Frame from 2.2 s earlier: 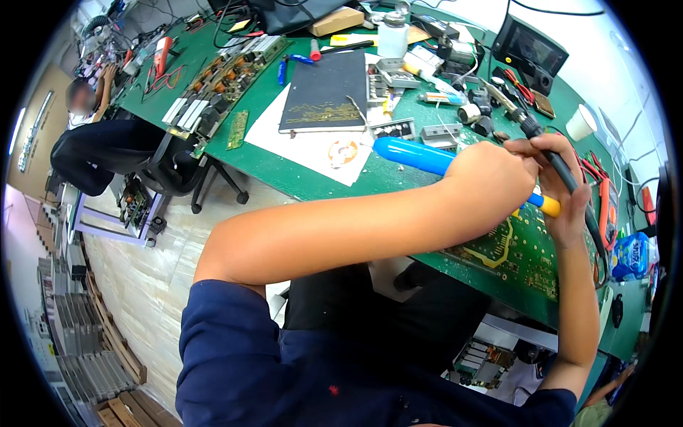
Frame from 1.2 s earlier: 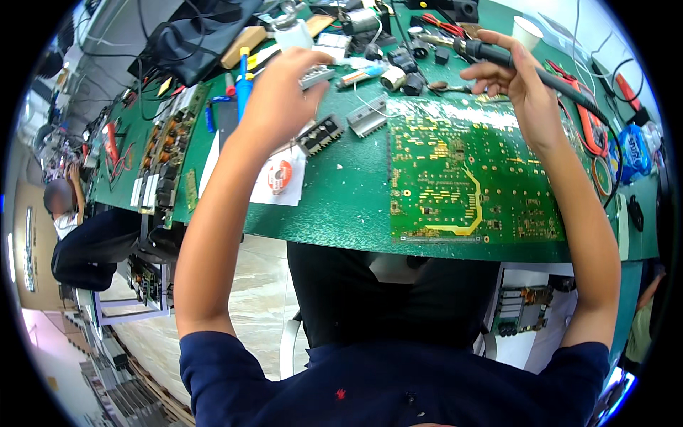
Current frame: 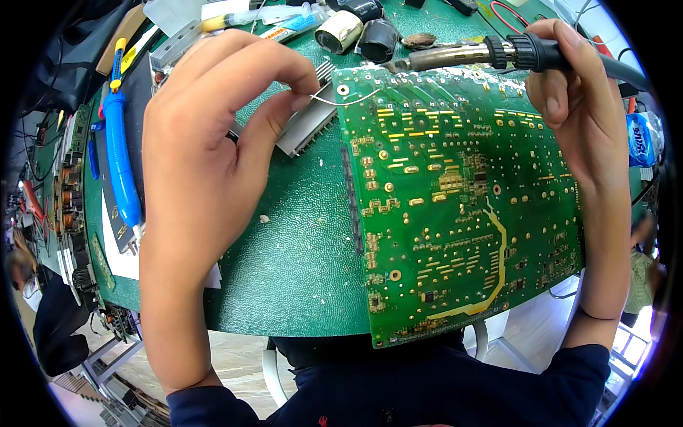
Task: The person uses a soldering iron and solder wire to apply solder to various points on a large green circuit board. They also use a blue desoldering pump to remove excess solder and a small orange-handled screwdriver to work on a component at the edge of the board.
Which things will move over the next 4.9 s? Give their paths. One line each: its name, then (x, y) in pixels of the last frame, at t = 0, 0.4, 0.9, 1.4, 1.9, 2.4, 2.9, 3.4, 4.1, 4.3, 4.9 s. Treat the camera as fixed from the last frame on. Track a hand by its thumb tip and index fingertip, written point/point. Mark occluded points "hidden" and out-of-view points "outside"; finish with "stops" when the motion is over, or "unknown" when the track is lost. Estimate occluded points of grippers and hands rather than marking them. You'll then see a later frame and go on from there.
soldering iron: (525, 52) (514, 53) (514, 54) (505, 49) stops
solder wire: (326, 101) (328, 106) (334, 105) (333, 105) (333, 115) (337, 114) (332, 113) (334, 112) stops
left hand: (278, 99)/(288, 84) (321, 104)/(328, 91) (333, 101)/(350, 89) (309, 101)/(327, 95) (334, 113)/(341, 104) (338, 114)/(344, 104) (321, 108)/(327, 99) (333, 111)/(340, 102) (343, 116)/(349, 103) (331, 109)/(341, 96) (333, 110)/(343, 98)
right hand: (567, 30)/(517, 23) (544, 13)/(515, 37) (540, 27)/(512, 37) (524, 9)/(510, 29) (522, 12)/(506, 31) (526, 10)/(510, 32) (536, 15)/(515, 30) (529, 9)/(511, 27) (522, 8)/(504, 28) (530, 11)/(510, 28) (528, 8)/(507, 28)

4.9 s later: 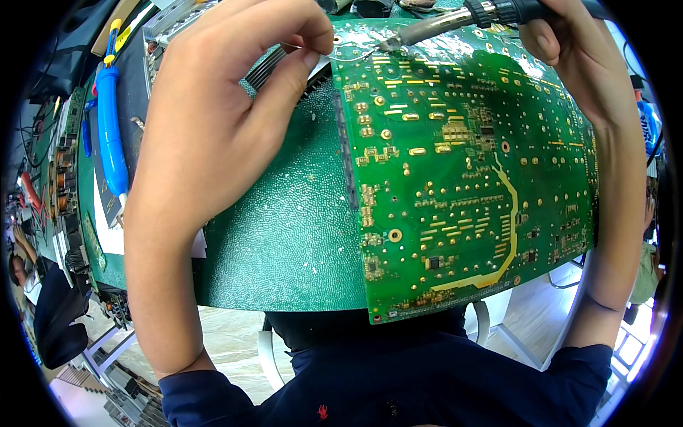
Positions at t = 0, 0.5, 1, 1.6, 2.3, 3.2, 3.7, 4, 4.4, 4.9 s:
blue desoldering pump: (108, 100) (108, 100) (108, 100) (108, 100) (108, 100) (70, 104) hidden hidden (89, 148) (97, 184)
soldering iron: (507, 9) (507, 8) (511, 11) (511, 13) (507, 10) (513, 2) (497, 2) (492, 4) stops
solder wire: (330, 57) (310, 59) (309, 54) (291, 36) (269, 37) (255, 29) stops
left hand: (324, 57)/(335, 44) (277, 55)/(285, 38) (276, 53)/(276, 38) (261, 42)/(256, 30) (261, 14)/outside (70, 84)/(81, 79) unknown
right hand: outside outside outside outside outside outside/(499, 9) outside/(492, 3) outside/(497, 8) stops

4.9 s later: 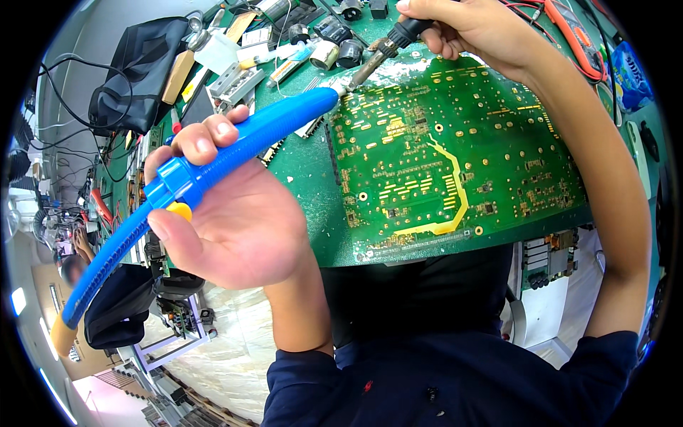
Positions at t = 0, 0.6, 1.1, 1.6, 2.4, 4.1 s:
blue desoldering pump: (213, 160) (220, 173) (224, 178) (199, 239) (214, 234) (216, 240)
soldering iron: (408, 30) (404, 32) (404, 34) (415, 30) (423, 16) (430, 20)
left hand: (143, 240)/(170, 155) (154, 273)/(180, 162) (165, 273)/(200, 167) (166, 324)/(162, 239) (182, 312)/(177, 245) (182, 318)/(174, 254)
right hand: (403, 3)/(415, 30) (406, 3)/(415, 30) (405, 6)/(415, 30) (405, 8)/(422, 32) outside/(430, 6) outside

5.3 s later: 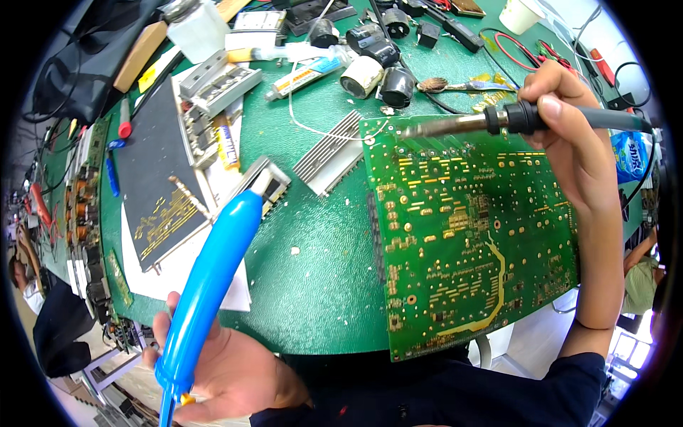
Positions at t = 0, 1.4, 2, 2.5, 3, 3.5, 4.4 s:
blue desoldering pump: (192, 326) outside outside (206, 261) (157, 201) (160, 209) (166, 216)
soldering iron: (523, 117) (551, 422) (508, 422) hidden (617, 70) outside outside
left hand: (175, 416)/(145, 353) (419, 361)/(424, 355) (426, 360)/(431, 355) (217, 307)/(169, 269) (154, 187)/(133, 166) (149, 195)/(125, 182) (150, 194)/(127, 193)

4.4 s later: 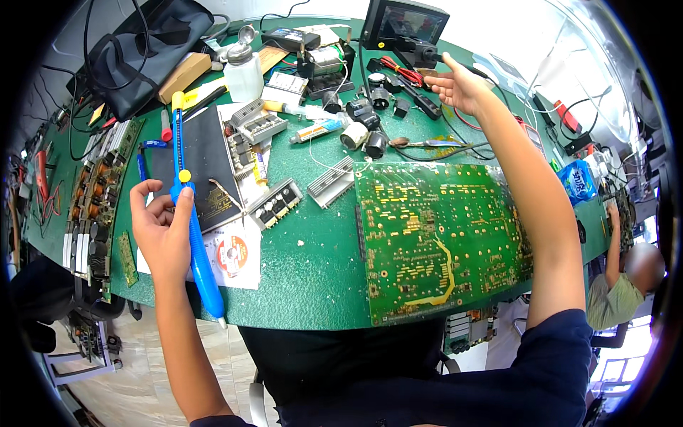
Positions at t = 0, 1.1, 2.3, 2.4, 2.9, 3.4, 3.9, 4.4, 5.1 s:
blue desoldering pump: (189, 213) (199, 185) stops
large green circuit board: (448, 235) (441, 214) (439, 165) (425, 157) (422, 151) (420, 137) (404, 167) (393, 242) (411, 271)
left hand: (185, 189)/(162, 184) (358, 314)/(336, 279) (352, 158)/(322, 123) (334, 167)/(316, 147) (332, 151)/(330, 166) (320, 137)/(319, 151) (275, 187)/(284, 204) (230, 290)/(242, 292) (319, 257)/(315, 259)
right hand: (442, 53)/(430, 73) (509, 267)/(525, 248) (562, 149)/(566, 160) (557, 139)/(560, 151) (583, 187)/(582, 178) (536, 158)/(522, 143) (532, 164)/(516, 155) (538, 209)/(521, 204) (511, 248)/(511, 265)

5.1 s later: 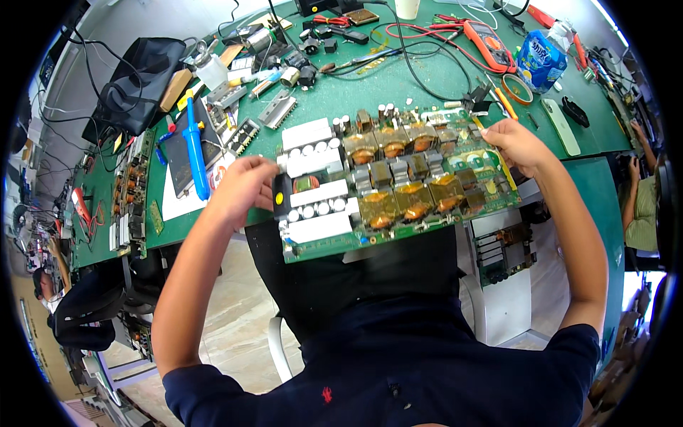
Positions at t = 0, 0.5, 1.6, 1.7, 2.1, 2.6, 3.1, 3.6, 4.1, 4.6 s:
large green circuit board: (390, 179) (383, 132) (390, 137) stops
orange-handled screwdriver: (501, 96) (501, 96) (501, 96) (501, 96) (501, 96) (501, 96) (567, 105) (383, 241) (325, 237) (325, 242)
left hand: (275, 164)/(279, 172) (284, 126)/(284, 131) (324, 201)/(322, 174) (327, 196)/(322, 173) (320, 203)/(310, 178) (291, 250)/(281, 237) (291, 231)/(270, 221) (328, 243)/(316, 237) (340, 258)/(340, 254) (340, 257)/(350, 253)
right hand: (480, 130)/(487, 148) (466, 96)/(474, 108) (484, 72)/(495, 84) (501, 83)/(501, 86) (519, 120)/(523, 113) (515, 116)/(521, 111) (572, 125)/(575, 122) (408, 266)/(406, 262) (350, 337)/(341, 295) (358, 350)/(354, 316)

